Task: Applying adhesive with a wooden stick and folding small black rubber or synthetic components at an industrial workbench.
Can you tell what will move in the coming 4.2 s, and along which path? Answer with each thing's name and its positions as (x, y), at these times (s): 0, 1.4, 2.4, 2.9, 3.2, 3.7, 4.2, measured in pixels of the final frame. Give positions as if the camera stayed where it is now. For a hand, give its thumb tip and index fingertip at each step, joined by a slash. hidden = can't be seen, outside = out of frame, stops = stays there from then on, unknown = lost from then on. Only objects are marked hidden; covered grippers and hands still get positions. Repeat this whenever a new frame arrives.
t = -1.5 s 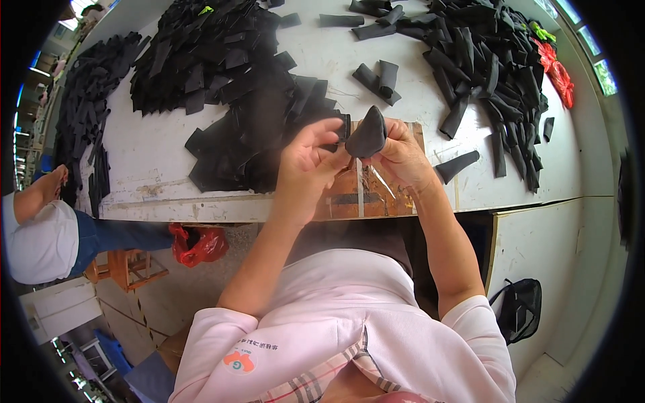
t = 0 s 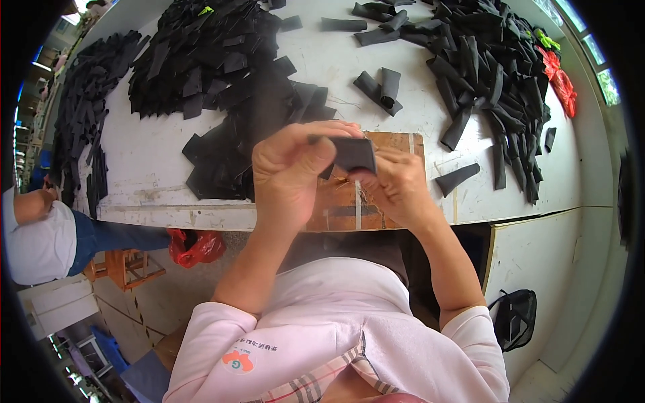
black fabric sleeve: hidden hidden (343, 240) (347, 246) (346, 244) (337, 193) (344, 184)
left hand: (329, 145)/(344, 135) (288, 164)/(290, 158) (317, 217)/(329, 212) (325, 233)/(328, 223) (325, 231)/(326, 222) (340, 210)/(336, 210) (334, 208)/(337, 185)
right hand: (348, 178)/(370, 179) (335, 202)/(338, 213) (348, 228)/(355, 224) (346, 234)/(357, 227) (343, 231)/(353, 225) (342, 226)/(350, 205) (353, 202)/(354, 203)

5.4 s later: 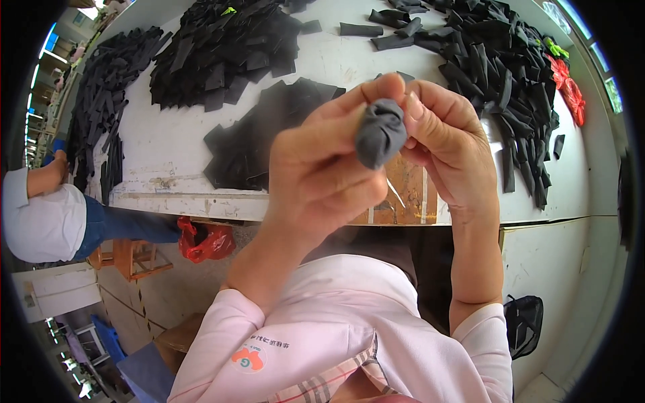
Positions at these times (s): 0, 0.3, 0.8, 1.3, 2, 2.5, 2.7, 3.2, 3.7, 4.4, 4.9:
black fabric sleeve: (381, 132) (371, 133) (396, 142) (389, 142) (385, 143) (387, 145) (354, 136) (486, 41) (424, 113) stops
black fabric sleeve: hidden hidden hidden hidden hidden hidden hidden hidden (293, 99) (336, 159) (343, 167)
left hand: (354, 109)/(404, 88) (349, 120)/(370, 108) (389, 153)/(384, 119) (380, 143)/(376, 123) (397, 151)/(393, 142) (388, 134)/(397, 130) (306, 113)/(325, 108) (277, 82)/(260, 73) (288, 101)/(284, 102) (324, 148)/(319, 137) (311, 194)/(315, 183)
right hand: (407, 92)/(396, 124) (391, 112)/(389, 137) (381, 118)/(380, 139) (385, 124)/(380, 143) (374, 164)/(378, 165) (376, 155)/(384, 155) (372, 156)/(390, 157) (477, 57)/(447, 64) (411, 162)/(391, 182) (327, 159)/(321, 164) (343, 163)/(329, 175)

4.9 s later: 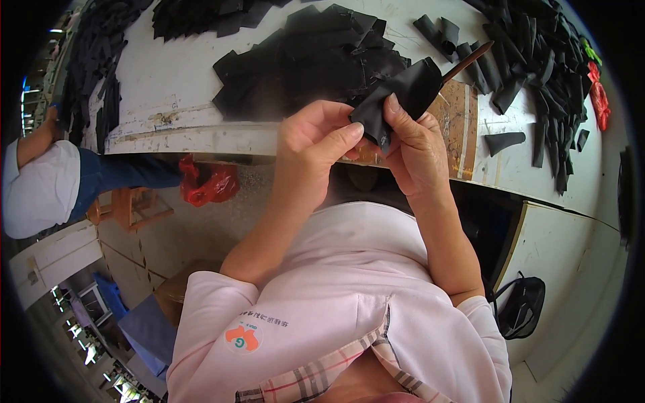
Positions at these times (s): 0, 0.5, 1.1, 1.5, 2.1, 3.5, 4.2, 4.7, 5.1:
black fabric sleeve: (396, 99) (404, 98) (391, 109) (385, 101) (409, 166) (454, 75) (441, 74) (428, 66) (425, 75)
left hand: (356, 124)/(359, 113) (368, 131)/(369, 116) (382, 139)/(375, 136) (376, 126)/(371, 107) (398, 178)/(414, 138) (449, 69)/(452, 44) (443, 71)/(450, 49) (432, 74)/(428, 66) (410, 88)/(405, 82)
right hand: (395, 94)/(376, 106) (401, 96)/(386, 107) (381, 146)/(391, 126) (392, 122)/(394, 120) (426, 142)/(418, 148) (457, 45)/(443, 66) (449, 59)/(437, 74) (426, 98)/(448, 97) (417, 110)/(445, 108)

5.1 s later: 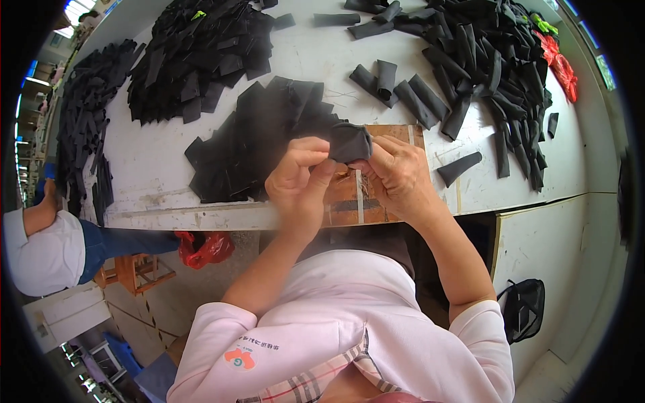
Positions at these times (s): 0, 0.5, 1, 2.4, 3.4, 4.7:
black fabric sleeve: (350, 143) (365, 149) (368, 153) (351, 156) (430, 95) (430, 95)
black fabric sleeve: hidden hidden hidden hidden (250, 161) (338, 188)
left hand: (332, 165)/(327, 160) (381, 153)/(371, 143) (370, 148)/(372, 127) (351, 147)/(344, 113) (257, 171)/(249, 161) (324, 202)/(320, 199)
right hand: (349, 177)/(374, 168) (362, 171)/(364, 163) (355, 172)/(361, 152) (363, 163)/(374, 161) (311, 164)/(302, 170) (334, 202)/(336, 194)

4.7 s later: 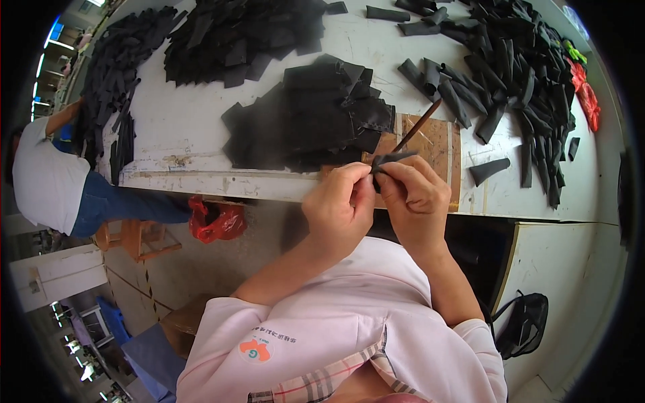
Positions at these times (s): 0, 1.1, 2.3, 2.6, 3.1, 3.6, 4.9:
black fabric sleeve: (388, 164) (394, 184) (403, 127) (410, 120) (420, 126) (407, 127) (496, 96)
left hand: (372, 176)/(370, 172) (387, 192)/(387, 168) (401, 136)/(394, 116) (422, 120)/(424, 105) (447, 144)/(441, 124) (412, 101)/(425, 98) (314, 72)/(310, 67)
right hand: (381, 178)/(385, 170) (419, 180)/(412, 184) (412, 116)/(403, 136) (448, 115)/(433, 116) (407, 140)/(416, 142) (408, 140)/(412, 134) (466, 150)/(440, 162)

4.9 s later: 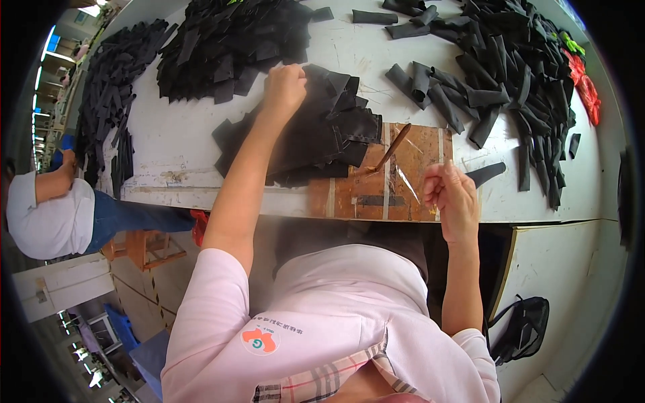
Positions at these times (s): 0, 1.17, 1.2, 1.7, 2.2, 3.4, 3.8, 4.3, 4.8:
black fabric sleeve: (310, 86) (362, 227) (362, 222) (385, 180) (383, 174) (387, 191) (406, 128) (372, 147) (391, 138)
left hand: (303, 82)/(300, 78) (364, 206)/(367, 202) (361, 206)/(364, 203) (364, 189)/(360, 187) (366, 171)/(366, 163) (379, 193)/(382, 180) (377, 104)/(397, 99) (357, 147)/(390, 121) (383, 136)/(391, 119)
right hand: (456, 159)/(429, 171) (365, 227)/(370, 213) (364, 227)/(370, 213) (373, 199)/(380, 187) (391, 181)/(389, 183) (400, 180)/(405, 183) (421, 95)/(415, 123) (394, 130)/(395, 151) (384, 169)/(405, 136)

